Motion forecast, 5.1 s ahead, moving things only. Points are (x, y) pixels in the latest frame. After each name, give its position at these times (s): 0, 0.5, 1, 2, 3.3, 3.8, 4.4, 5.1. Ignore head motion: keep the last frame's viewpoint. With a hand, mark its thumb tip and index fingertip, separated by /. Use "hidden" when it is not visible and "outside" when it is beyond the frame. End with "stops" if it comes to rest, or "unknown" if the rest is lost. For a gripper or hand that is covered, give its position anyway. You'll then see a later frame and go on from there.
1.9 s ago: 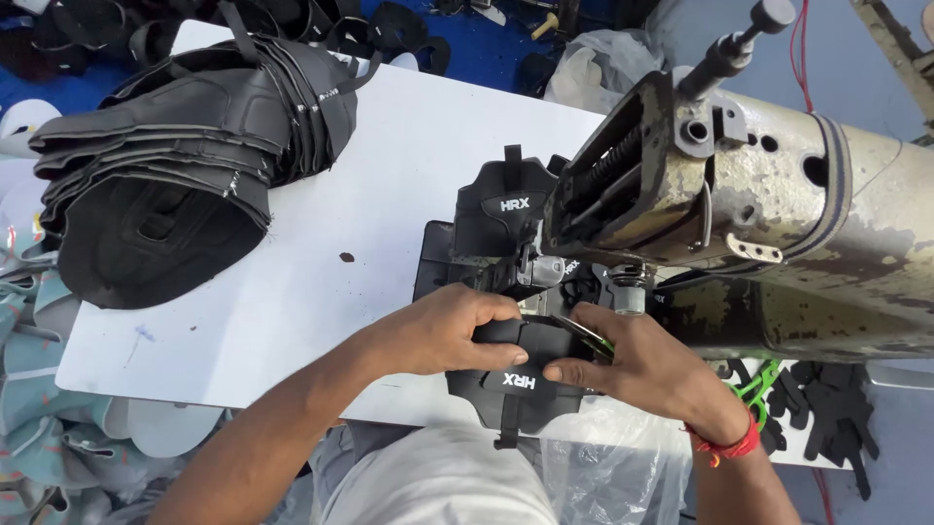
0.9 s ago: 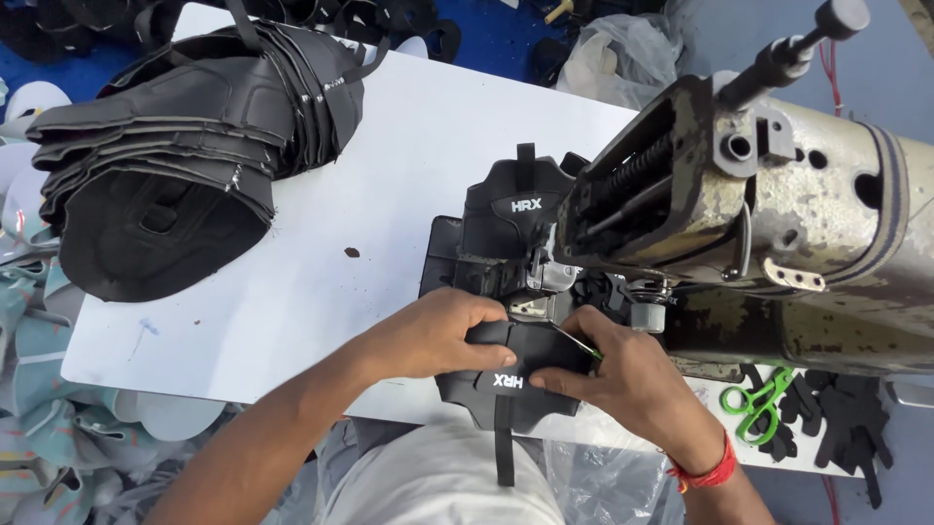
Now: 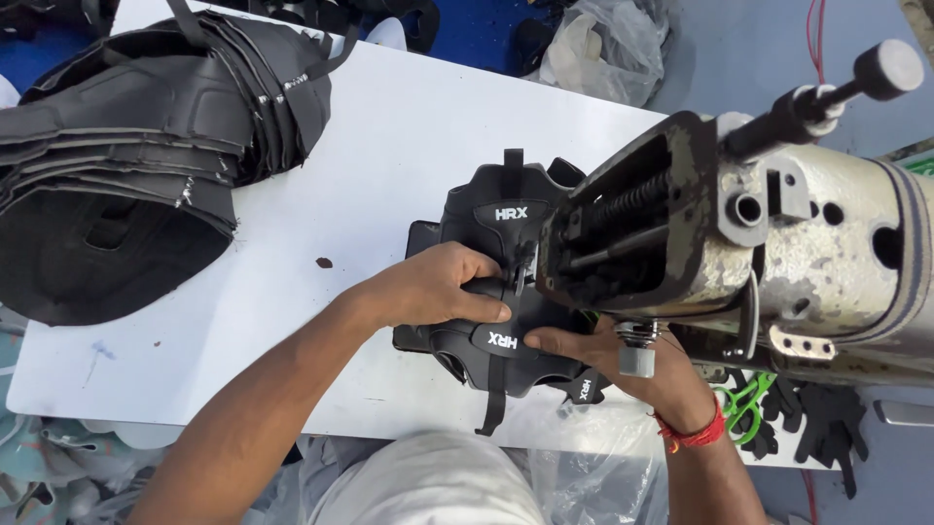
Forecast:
black HRX shoe upper: (505, 338) (506, 325) (504, 311) (510, 306) (506, 286) (502, 277) (508, 269) (491, 304)
green-handled thread snips: (590, 316) hidden hidden hidden hidden (599, 351) (603, 327) (611, 363)
left hand: (503, 316)/(503, 305) (507, 304)/(512, 291) (489, 297)/(495, 284) (508, 312)/(490, 258) (509, 287)/(480, 231) (512, 282)/(490, 233) (506, 276)/(473, 217) (503, 251)/(479, 252)
right hand: (537, 347)/(559, 327) (537, 329)/(543, 294) (540, 314)/(547, 289) (566, 304)/(554, 289) (584, 289)/(572, 266) (549, 330)/(556, 295) (564, 312)/(569, 296) (595, 313)/(601, 307)

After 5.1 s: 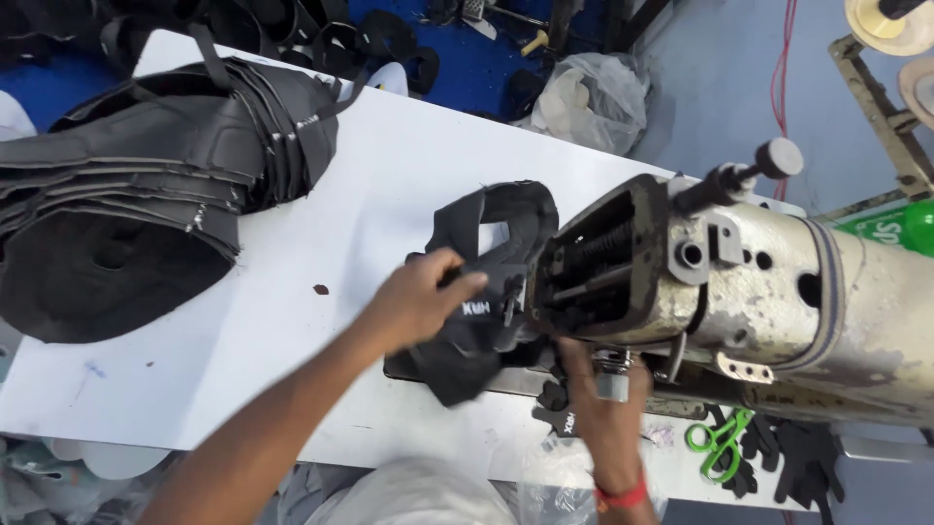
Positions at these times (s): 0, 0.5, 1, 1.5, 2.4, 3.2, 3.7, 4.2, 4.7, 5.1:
black HRX shoe upper: (496, 222) (381, 270) (315, 237) (303, 43) hidden hidden hidden hidden hidden hidden
black HRX shoe upper: (470, 328) (472, 345) (436, 377) (447, 334) (485, 351) (485, 341) stops
green-handled thread snips: (579, 386) (584, 413) (524, 388) (458, 362) (573, 369) (562, 356) (558, 357) (561, 355) (570, 358) (578, 360)
left hand: (482, 279)/(461, 280) (413, 306)/(386, 287) (387, 299)/(361, 292) (320, 189)/(273, 122) (473, 355)/(485, 321) (484, 346)/(488, 319) (481, 336)/(483, 316) stops
right hand: (566, 340)/(572, 335) (559, 409)/(585, 389) (420, 323)/(459, 312) (412, 367)/(468, 338) (548, 359)/(528, 342) (521, 341)/(532, 336) (524, 337)/(535, 344) (526, 335)/(527, 344) (572, 341)/(552, 358) (538, 340)/(541, 342)

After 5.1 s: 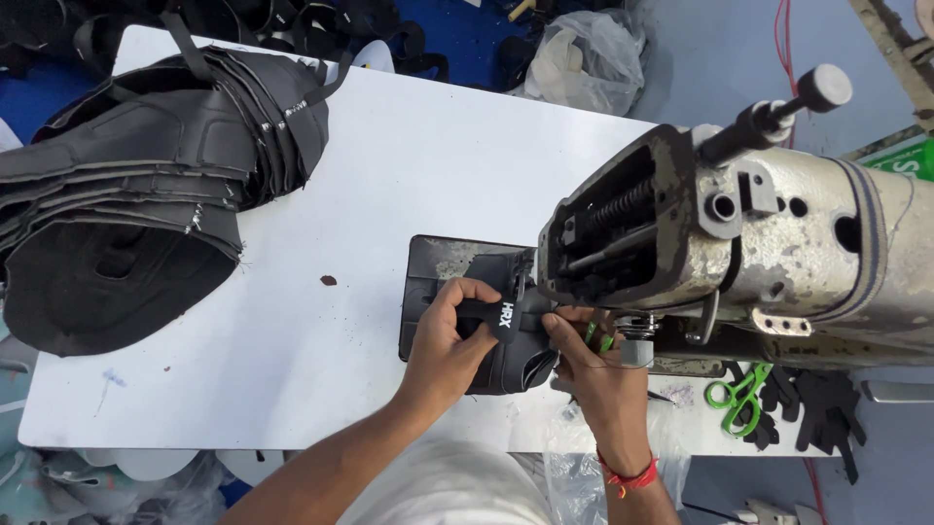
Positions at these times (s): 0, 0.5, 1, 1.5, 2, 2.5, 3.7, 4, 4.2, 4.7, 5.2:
black HRX shoe upper: (505, 327) (504, 326) (502, 325) (492, 320) (490, 312) (493, 289) (499, 278) (493, 263) (490, 264) (499, 257) (486, 291)
green-handled thread snips: (597, 337) (596, 336) (584, 329) (576, 330) (576, 334) (583, 314) (545, 381) (560, 349) (564, 345) (562, 344) (570, 383)
left hand: (503, 321)/(496, 304) (500, 321)/(491, 302) (500, 318)/(490, 297) (496, 309)/(499, 308) (493, 303)/(495, 297) (500, 287)/(499, 276) (505, 295)/(501, 258) (504, 280)/(497, 243) (504, 284)/(488, 240) (505, 272)/(492, 238) (479, 329)/(470, 366)
right hand: (555, 320)/(558, 321) (556, 319)/(555, 326) (531, 315)/(552, 314) (526, 311)/(546, 316) (531, 313)/(537, 310) (540, 297)/(535, 299) (513, 348)/(529, 315) (530, 326)/(538, 292) (534, 324)/(542, 288) (533, 322)/(541, 288) (546, 345)/(556, 313)

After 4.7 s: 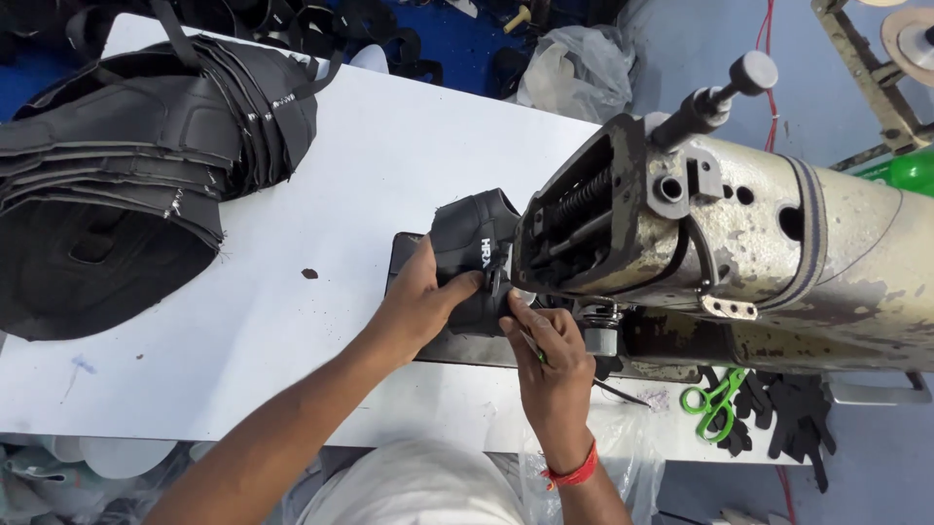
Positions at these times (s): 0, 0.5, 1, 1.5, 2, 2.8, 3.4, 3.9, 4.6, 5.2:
black HRX shoe upper: (476, 262) (463, 296) (471, 313) (466, 313) (470, 314) (484, 304) (485, 299) (507, 270) (505, 242) (476, 252)
green-handled thread snips: (534, 347) (540, 384) (525, 387) (519, 376) (513, 383) (534, 342) (544, 336) (529, 373) (546, 398) hidden
left hand: (481, 276)/(470, 244) (456, 332)/(447, 370) (488, 282)/(483, 243) (482, 291)/(492, 274) (469, 307)/(474, 260) (477, 321)/(477, 276) (479, 298)/(470, 252) (494, 263)/(517, 229) (513, 245)/(519, 215) (352, 243)/(345, 208)
right hand: (507, 325)/(515, 292) (520, 348)/(528, 316) (534, 364)/(519, 315) (524, 354)/(509, 309) (521, 357)/(504, 316) (540, 332)/(516, 294) (552, 326)/(523, 291) (543, 345)/(525, 310) (559, 385)/(534, 339) (589, 312)/(594, 305)

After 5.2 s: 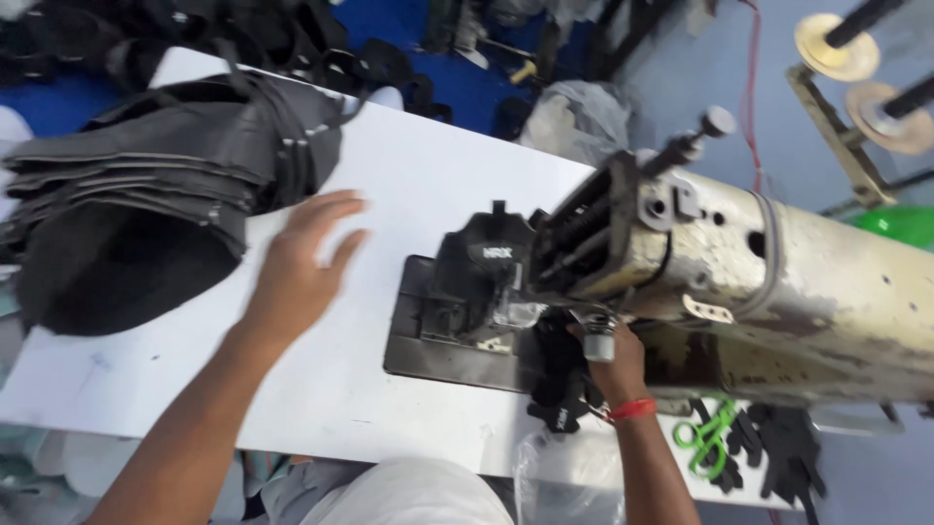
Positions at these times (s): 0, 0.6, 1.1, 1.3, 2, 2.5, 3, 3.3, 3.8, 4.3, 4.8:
black shoe upper: (124, 271) (162, 291) (268, 387) (341, 337) (483, 447) (478, 422) (485, 396) (507, 403) stops
black HRX logo patch with strap: hidden hidden hidden hidden (582, 433) (565, 403) (543, 413) (539, 443) (504, 419) (505, 416) (505, 409)
green-handled thread snips: hidden hidden hidden (598, 438) (616, 418) (599, 404) (597, 397) (621, 460) (569, 427) (570, 419) (608, 409)
left hand: (365, 238)/(361, 207) (94, 330)/(53, 333) (164, 362)/(149, 338) (340, 366)/(315, 319) (416, 456)/(448, 422) (470, 434)/(448, 408) (491, 408)/(462, 356) (509, 413)/(482, 363) (499, 388)/(501, 368) (513, 392)/(503, 369) (508, 383)/(497, 369)
right hand: (577, 326)/(582, 320) (630, 329)/(642, 320) (576, 418)/(578, 410) (581, 417)/(572, 416) (579, 434)/(577, 430) (557, 405)/(554, 403) (569, 392)/(563, 394) (569, 443)/(579, 424) (516, 420)/(550, 394) (516, 415)/(550, 394) (556, 394)/(575, 378)

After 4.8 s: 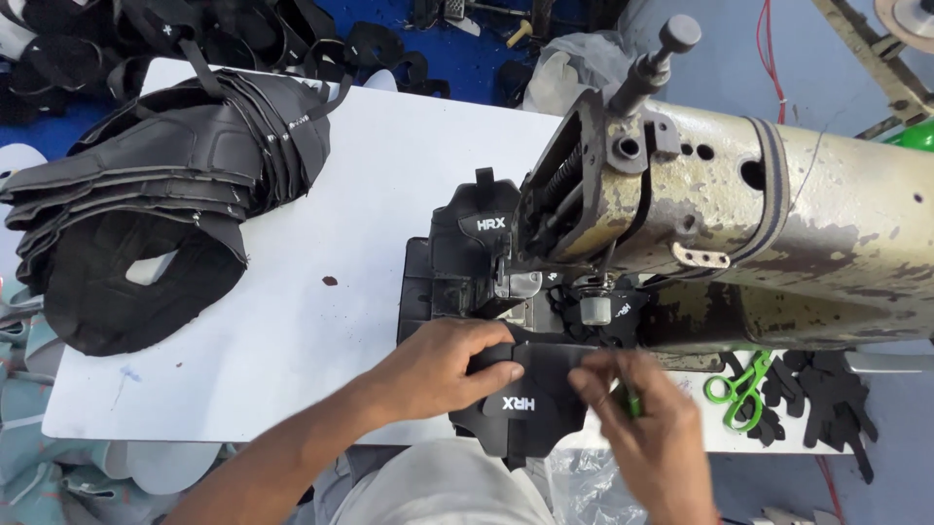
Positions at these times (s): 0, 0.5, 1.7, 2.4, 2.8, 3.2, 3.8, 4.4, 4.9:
black shoe upper: (521, 398) (509, 409) (503, 404) (487, 393) (487, 369) (484, 327) (487, 321) (492, 315) (493, 304)
black HRX logo patch with strap: (518, 403) (509, 413) (503, 407) (485, 397) (484, 370) (483, 329) (485, 323) (489, 314) (487, 299)
green-handled thread snips: (628, 394) (590, 376) (581, 369) (559, 358) (559, 335) (557, 291) hidden hidden hidden
left hand: (518, 375)/(507, 361) (510, 385)/(497, 372) (504, 381)/(491, 362) (482, 369)/(474, 362) (481, 333)/(474, 338) (478, 293)/(470, 301) (478, 297)/(476, 294) (479, 302)/(486, 283) (472, 259)/(462, 224)
right hand: (571, 382)/(590, 363) (538, 412)/(549, 354) (532, 406)/(548, 363) (507, 393)/(540, 344) (507, 365)/(542, 314) (515, 329)/(528, 278) (541, 327)/(516, 315) (514, 310)/(519, 282) (515, 304)/(516, 278)

